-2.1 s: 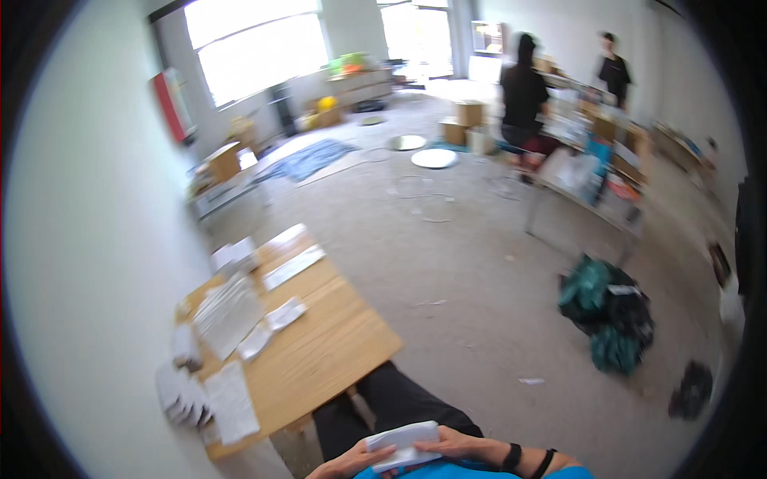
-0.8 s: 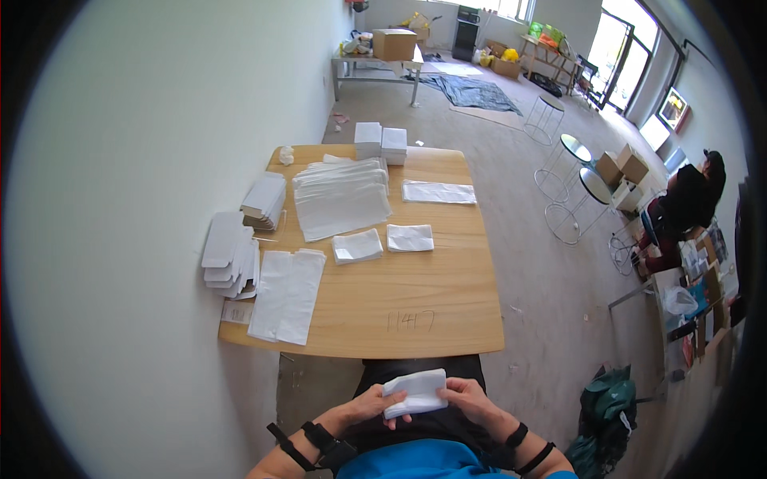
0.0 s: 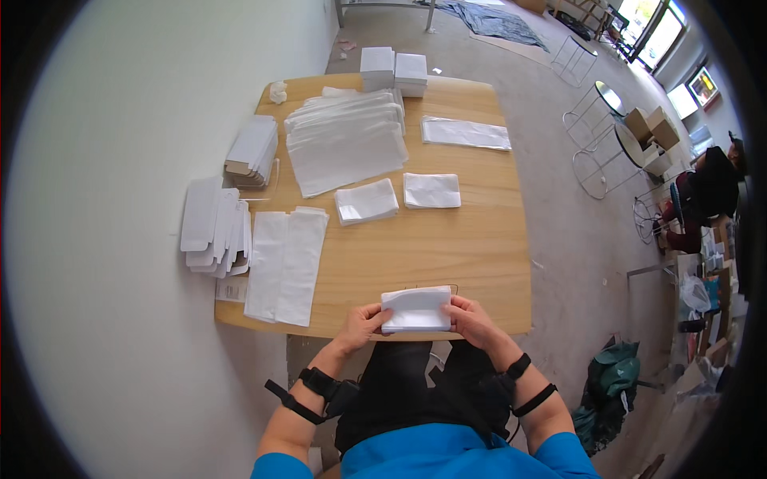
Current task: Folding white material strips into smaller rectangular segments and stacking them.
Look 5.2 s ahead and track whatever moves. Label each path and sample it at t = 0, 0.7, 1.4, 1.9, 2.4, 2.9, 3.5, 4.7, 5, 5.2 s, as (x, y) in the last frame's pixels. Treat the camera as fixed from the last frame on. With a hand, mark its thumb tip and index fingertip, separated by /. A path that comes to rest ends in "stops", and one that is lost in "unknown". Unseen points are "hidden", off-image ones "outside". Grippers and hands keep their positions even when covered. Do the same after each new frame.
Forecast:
stack of folded white sheets: (416, 309) (418, 328) (426, 301) (412, 318) (417, 329) (424, 332) (441, 340) (472, 305) (472, 313) (474, 306)
flat white box blank: hidden hidden hidden hidden hidden hidden (285, 237) (388, 231) stops
flat white box blank: hidden hidden hidden hidden hidden hidden (289, 249) (395, 312) stops
left hand: (391, 309)/(398, 312) (394, 326)/(398, 330) (404, 297)/(407, 302) (389, 312)/(391, 316) (209, 242)/(193, 243) (199, 241)/(198, 235) (260, 261)/(256, 250) (454, 320)/(450, 316) (465, 309)/(459, 304) (466, 301)/(461, 295)
right hand: (443, 307)/(435, 303) (434, 326)/(426, 324) (441, 296)/(438, 292) (430, 317)/(423, 314) (432, 333)/(425, 332) (438, 337)/(430, 335) (453, 344)/(446, 338) (487, 314)/(482, 309) (487, 326)/(485, 320) (488, 326)/(485, 320)

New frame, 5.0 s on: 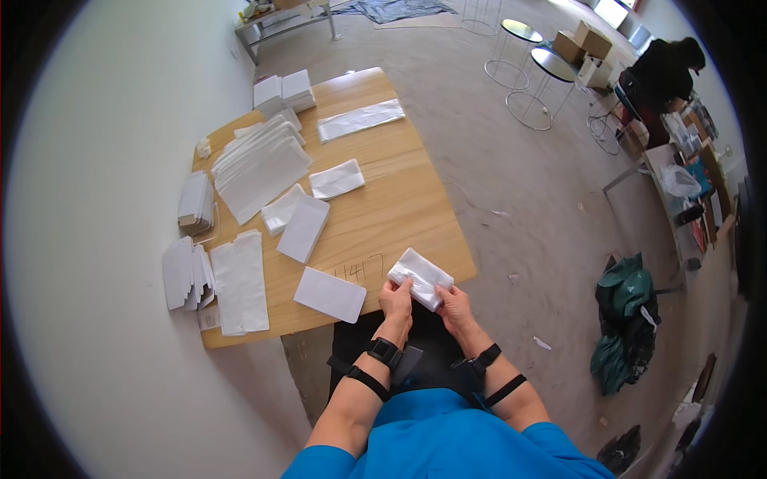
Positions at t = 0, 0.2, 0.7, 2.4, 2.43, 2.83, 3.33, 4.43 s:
stack of folded white sheets: (421, 278) (420, 270) (417, 271) (435, 337) (435, 337) (444, 382) (428, 405) (430, 371)
left hand: (412, 276)/(407, 273) (410, 268)/(405, 265) (398, 271)/(395, 274) (438, 347)/(450, 333) (438, 350)/(449, 332) (446, 385)/(463, 370) (440, 440)/(474, 429) (441, 375)/(454, 345)
right hand: (438, 285)/(436, 280) (440, 285)/(438, 281) (438, 284)/(437, 281) (453, 341)/(457, 337) (453, 343)/(458, 339) (527, 402)/(518, 361) (455, 410)/(450, 373) (486, 300)/(452, 296)

